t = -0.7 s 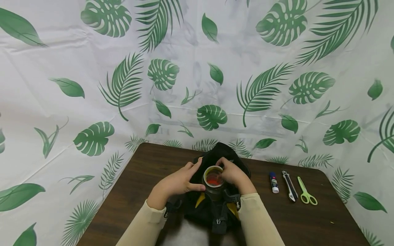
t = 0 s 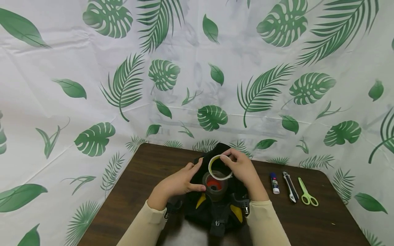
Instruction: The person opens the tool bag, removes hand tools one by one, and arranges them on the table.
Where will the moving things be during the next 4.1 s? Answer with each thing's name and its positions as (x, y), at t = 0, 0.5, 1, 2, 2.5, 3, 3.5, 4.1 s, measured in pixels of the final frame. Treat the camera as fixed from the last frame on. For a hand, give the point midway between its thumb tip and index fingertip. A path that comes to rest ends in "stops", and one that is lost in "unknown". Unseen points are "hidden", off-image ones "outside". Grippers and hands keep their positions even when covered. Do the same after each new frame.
white tape roll with yellow core: (220, 167) (239, 158) (276, 179) (276, 209) (277, 208) (275, 206) stops
right hand: (223, 156) (249, 153) (280, 172) (282, 203) (284, 206) (284, 206) (287, 205) (283, 199)

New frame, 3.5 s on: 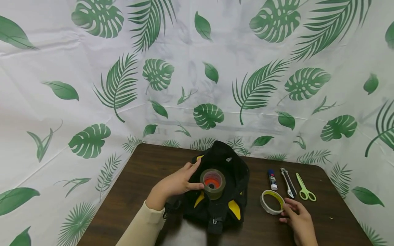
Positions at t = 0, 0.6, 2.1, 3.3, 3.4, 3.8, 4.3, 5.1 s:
right hand: (285, 201) (280, 195) (225, 170) (206, 164) (207, 166) (208, 175) (210, 180) (212, 175)

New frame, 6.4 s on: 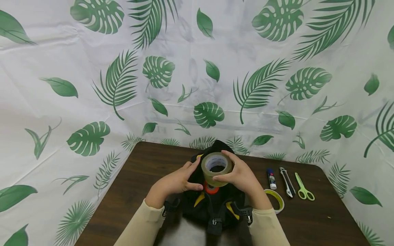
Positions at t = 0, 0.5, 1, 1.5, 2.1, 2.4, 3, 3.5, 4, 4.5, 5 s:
large clear packing tape roll: (217, 169) (225, 168) (240, 169) (272, 173) (296, 196) (304, 201) (303, 209) (301, 206) stops
right hand: (219, 163) (228, 163) (246, 166) (278, 171) (304, 191) (311, 197) (310, 204) (307, 202) (311, 198) (307, 194) (270, 194)

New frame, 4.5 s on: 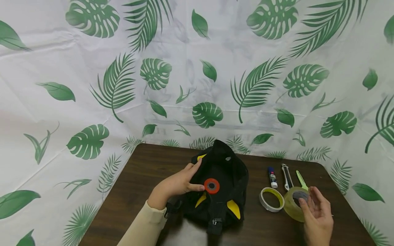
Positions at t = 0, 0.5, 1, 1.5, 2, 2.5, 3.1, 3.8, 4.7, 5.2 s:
small orange tape roll: (212, 186) (212, 186) (212, 186) (212, 186) (212, 186) (211, 186) (210, 186) (208, 185) (207, 182) (211, 171)
right hand: (307, 192) (270, 193) (256, 173) (229, 161) (210, 161) (204, 182) (208, 186) (212, 178) (207, 177) (211, 168)

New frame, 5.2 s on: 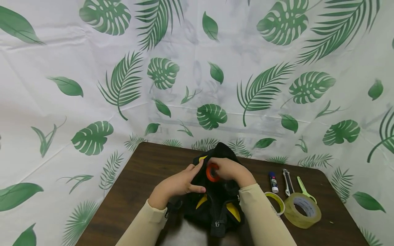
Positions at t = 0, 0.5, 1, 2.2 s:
small orange tape roll: (214, 172) (226, 162) (257, 165) hidden
right hand: (214, 169) (223, 156) (262, 159) unknown

